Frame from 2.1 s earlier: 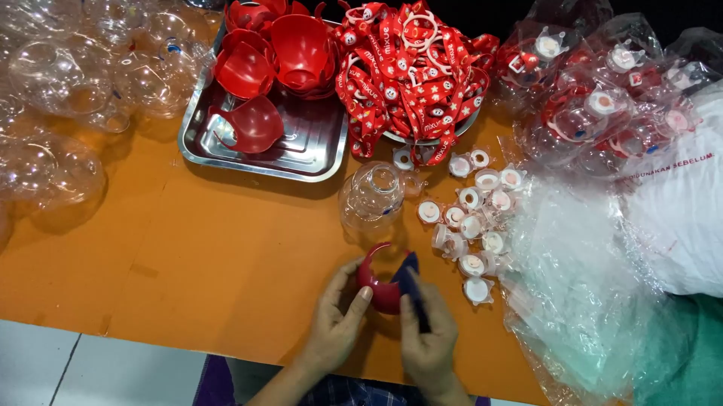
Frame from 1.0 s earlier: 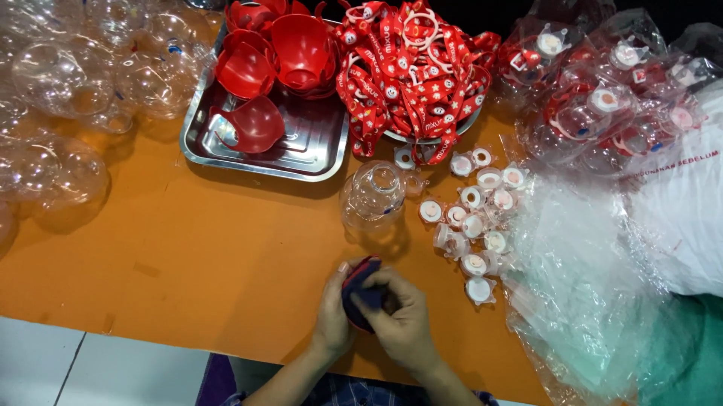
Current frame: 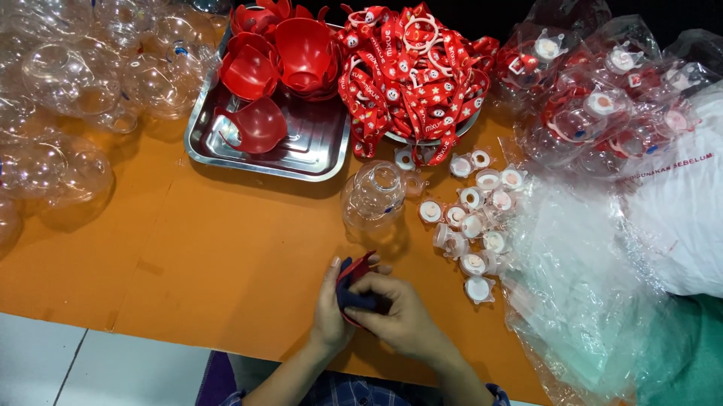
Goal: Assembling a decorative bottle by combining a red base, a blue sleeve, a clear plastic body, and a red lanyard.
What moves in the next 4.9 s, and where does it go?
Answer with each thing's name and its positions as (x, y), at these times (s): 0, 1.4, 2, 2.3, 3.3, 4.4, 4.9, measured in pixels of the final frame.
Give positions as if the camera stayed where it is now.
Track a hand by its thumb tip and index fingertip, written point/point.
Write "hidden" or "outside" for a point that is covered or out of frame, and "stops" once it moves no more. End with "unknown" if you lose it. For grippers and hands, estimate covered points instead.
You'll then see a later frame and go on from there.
red plastic cape-shaped base: (358, 284) (387, 270) (377, 278) (384, 273) (385, 293) (386, 292) (364, 272)
dark blue cloth: (358, 293) (430, 272) (398, 259) (385, 283) (396, 254) (397, 265) (386, 275)
left hand: (335, 261)/(379, 261) (362, 271)/(382, 280) (387, 298)/(391, 290) (396, 309)/(400, 292) (399, 321)/(399, 320) (398, 315)/(389, 324) (357, 294)/(370, 281)
right hand: (349, 312)/(346, 302) (416, 280)/(422, 254) (395, 276)/(394, 244) (378, 312)/(370, 276) (399, 274)/(392, 244) (406, 284)/(392, 258) (379, 316)/(377, 269)

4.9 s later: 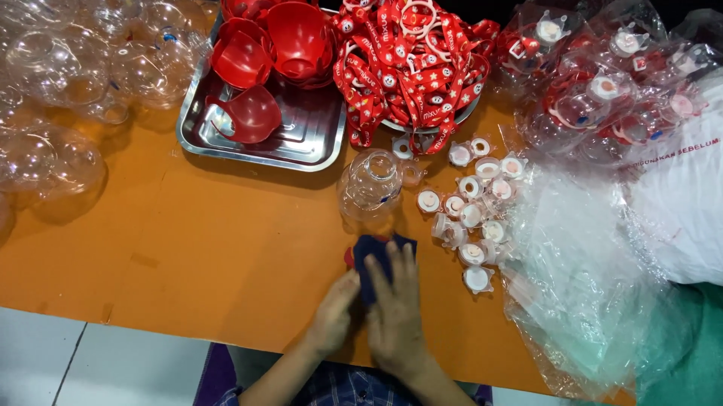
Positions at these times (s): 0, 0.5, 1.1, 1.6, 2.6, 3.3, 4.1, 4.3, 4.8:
red plastic cape-shaped base: (359, 262) (363, 262) (364, 263) (374, 267) (368, 276) (358, 278) (355, 286) (354, 280) (356, 278)
dark blue cloth: (381, 264) (383, 269) (382, 269) (408, 253) (398, 281) (360, 287) (363, 259) (358, 268) (362, 276)
left hand: (352, 284)/(366, 270) (333, 281)/(371, 264) (326, 271)/(371, 255) (368, 279)/(385, 261) (371, 283)/(360, 246) (341, 262)/(371, 245) (333, 256)/(371, 251) stops
right hand: (375, 305)/(371, 258) (360, 306)/(371, 266) (370, 302)/(376, 264) (391, 288)/(401, 249) (398, 275)/(377, 280) (353, 300)/(345, 276) (384, 268)/(374, 251) (372, 280)/(357, 265) (344, 284)/(344, 266)

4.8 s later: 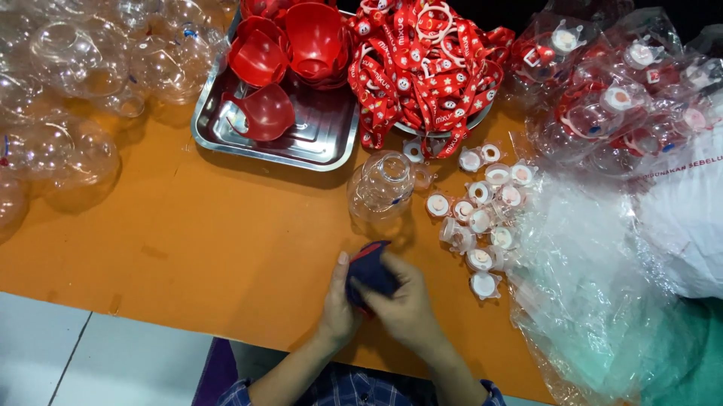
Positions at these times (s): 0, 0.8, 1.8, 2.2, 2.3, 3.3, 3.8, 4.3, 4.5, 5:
red plastic cape-shaped base: (364, 277) (359, 279) (365, 271) (376, 271) (386, 267) (370, 263) (378, 271) (386, 279) (388, 282) (394, 290)
dark blue cloth: (371, 275) (366, 267) (365, 282) (415, 277) (433, 270) (397, 247) (390, 269) (410, 255) (397, 274) (422, 256)
left hand: (340, 256)/(377, 249) (339, 252)/(372, 264) (346, 253)/(391, 266) (356, 255)/(372, 269) (359, 256)/(374, 263) (380, 280)/(383, 277) (394, 303)/(396, 303) (396, 307)/(380, 318) (396, 305)/(380, 317) (410, 313)/(395, 330)
right hand: (353, 282)/(353, 264) (375, 278)/(364, 261) (357, 307)/(350, 279) (390, 297)/(396, 300) (412, 279)/(413, 257) (379, 284)/(389, 245) (366, 329)/(355, 280) (388, 300)/(403, 250) (365, 337)/(367, 275) (425, 290)/(418, 242)

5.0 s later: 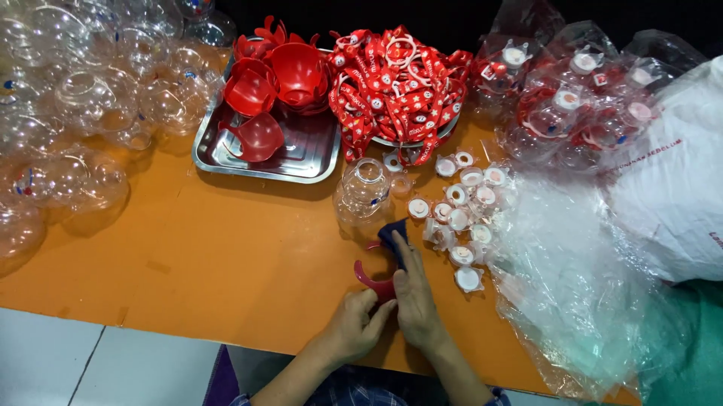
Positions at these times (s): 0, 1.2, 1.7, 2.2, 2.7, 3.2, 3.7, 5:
red plastic cape-shaped base: (378, 282) (368, 268) (346, 263) (369, 269) (388, 274) (382, 234) (371, 228) (379, 231)
dark blue cloth: (394, 240) (404, 259) (400, 264) (389, 266) stops
clear plastic bottle body: (363, 193) (363, 193) (363, 193) (363, 193) (363, 193) (365, 182) (377, 182) (381, 192)
left hand: (394, 302)/(381, 318) (377, 293)/(384, 284) (340, 289)/(347, 274) (370, 279)/(378, 259) (344, 237)/(343, 211) (381, 191)/(369, 145) (368, 186)/(374, 144) (375, 203)/(369, 153)
right hand: (400, 271)/(395, 233) (386, 297)/(393, 268) (383, 296)/(387, 264) (344, 316)/(395, 232) (412, 249)/(404, 259) (405, 221)/(393, 229) (390, 218)/(382, 229) (406, 211)/(398, 230)

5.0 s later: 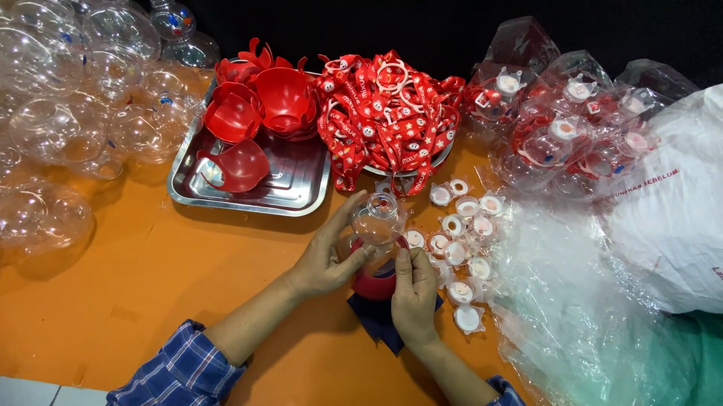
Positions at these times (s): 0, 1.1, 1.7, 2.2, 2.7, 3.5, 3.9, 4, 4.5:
red plastic cape-shaped base: (376, 274) (366, 230) (364, 226) (366, 226) (365, 215) (371, 213) (373, 214) (373, 219) (373, 223)
clear plastic bottle body: (376, 227) (366, 223) (362, 221) (365, 221) (365, 210) (370, 208) (371, 208) (372, 215) (373, 219)
left hand: (372, 247)/(365, 191) (371, 255)/(345, 187) (379, 262)/(344, 181) (360, 266)/(338, 185) (372, 246)/(355, 197) (370, 247)/(351, 192) (370, 248)/(353, 190) (375, 249)/(355, 189) (366, 255)/(353, 189)
right hand: (405, 252)/(396, 273) (350, 235)/(383, 191) (392, 225)/(400, 188) (347, 251)/(387, 192) (349, 241)/(389, 192) (358, 236)/(389, 187) (359, 238)/(393, 191) (359, 243)/(407, 191) (352, 247)/(403, 191)

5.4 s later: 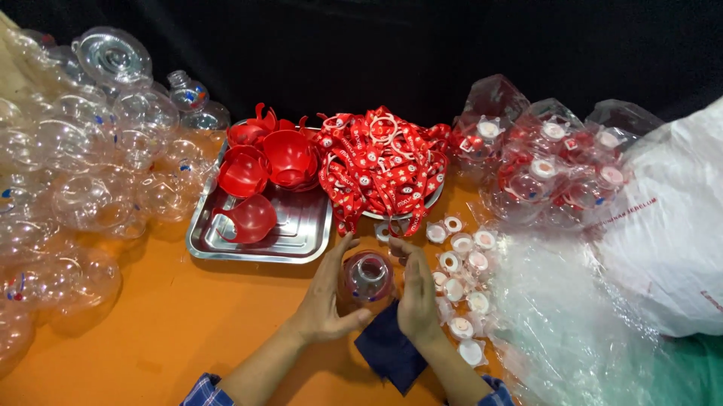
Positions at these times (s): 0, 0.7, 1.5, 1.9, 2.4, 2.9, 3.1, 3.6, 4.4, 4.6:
red lanyard with pink ring: hidden (371, 156) (397, 165) (451, 202) (461, 219) (425, 290) (444, 295) (454, 339) (449, 354) (443, 353)
left hand: (371, 311)/(350, 236) (345, 265)/(362, 241) (327, 249)/(345, 233) (438, 297)/(402, 241) (442, 268)/(443, 270) (423, 294)/(428, 285) (420, 322)/(421, 307) (421, 373)/(397, 316) (423, 360)/(398, 374) (414, 346)/(411, 362)
right hand: (412, 259)/(391, 242) (352, 152)/(376, 156) (432, 145)/(427, 127) (508, 173)/(507, 151) (531, 176)/(541, 151) (461, 297)/(443, 301) (492, 297)/(472, 295) (492, 314)/(472, 317) (468, 318)/(454, 331) (445, 310)/(434, 326)

